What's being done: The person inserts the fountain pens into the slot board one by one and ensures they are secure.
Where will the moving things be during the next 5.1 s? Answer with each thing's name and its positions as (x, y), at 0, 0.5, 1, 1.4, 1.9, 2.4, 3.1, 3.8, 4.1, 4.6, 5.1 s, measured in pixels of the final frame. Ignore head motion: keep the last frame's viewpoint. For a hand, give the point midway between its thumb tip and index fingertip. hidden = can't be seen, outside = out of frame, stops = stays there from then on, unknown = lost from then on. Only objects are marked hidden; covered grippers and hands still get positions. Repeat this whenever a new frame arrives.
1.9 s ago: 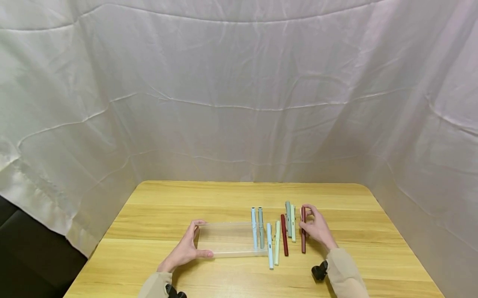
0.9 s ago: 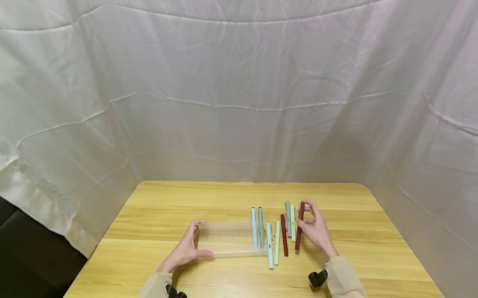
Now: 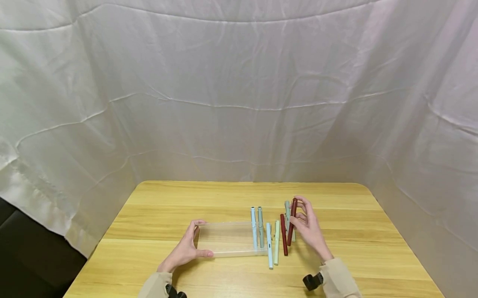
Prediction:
dark red fountain pen: (292, 222) (284, 221) (273, 222) (266, 222) (259, 224) (253, 227) (249, 229) stops
right hand: (293, 207) (285, 206) (276, 208) (269, 211) (262, 212) (254, 215) (250, 221) (247, 221) (247, 218) (246, 216) (251, 216)

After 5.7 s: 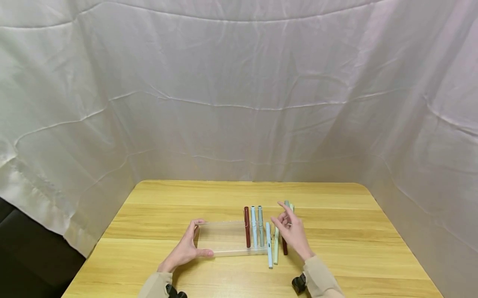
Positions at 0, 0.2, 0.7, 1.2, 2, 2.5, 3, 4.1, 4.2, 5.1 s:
pale green fountain pen: (292, 209) (292, 209) (292, 209) (292, 209) (291, 222) (292, 225) (293, 224) (296, 230) stops
right hand: (276, 211) (282, 209) (293, 209) (296, 211) (294, 213) (296, 216) stops

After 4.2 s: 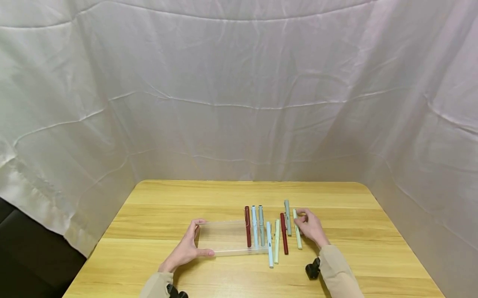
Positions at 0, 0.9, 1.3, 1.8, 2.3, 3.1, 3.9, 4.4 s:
pale green fountain pen: (297, 229) (298, 232) (298, 233) (298, 232) (297, 230) (291, 225) (278, 222) (268, 224)
right hand: (297, 216) (297, 218) (296, 218) (295, 216) (296, 213) (292, 208) (280, 206) (271, 208)

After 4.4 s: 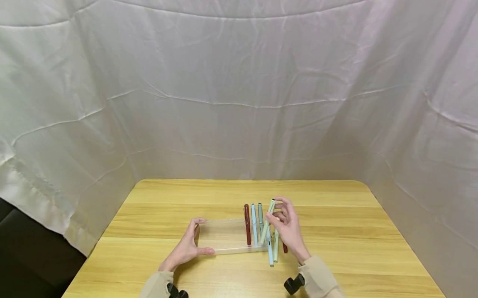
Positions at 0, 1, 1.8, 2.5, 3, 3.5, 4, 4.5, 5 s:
pale green fountain pen: (267, 222) (255, 223) (249, 223) (245, 226) stops
right hand: (271, 206) (258, 209) (251, 212) (243, 216) (241, 217) (241, 219) (240, 217) stops

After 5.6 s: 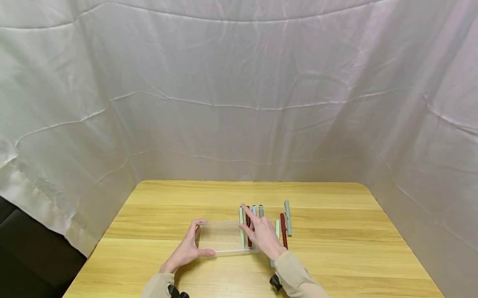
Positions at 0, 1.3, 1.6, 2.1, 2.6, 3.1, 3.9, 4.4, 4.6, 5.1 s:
grey-green fountain pen: (288, 218) (288, 218) (288, 218) (288, 218) (288, 218) (288, 219) (290, 228) (291, 233) stops
right hand: (242, 215) (276, 212) (286, 211) (294, 213) (292, 213) (292, 214) (293, 223) (294, 218) stops

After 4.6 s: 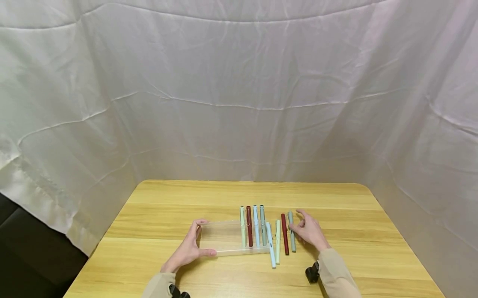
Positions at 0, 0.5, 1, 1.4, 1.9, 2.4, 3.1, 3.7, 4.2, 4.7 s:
grey-green fountain pen: (292, 232) (293, 232) (293, 233) (293, 234) (294, 234) (293, 231) (291, 226) (287, 221) (281, 220) (274, 220)
right hand: (294, 217) (293, 218) (292, 218) (291, 219) (292, 218) (293, 215) (290, 210) (285, 206) (280, 205) (274, 205)

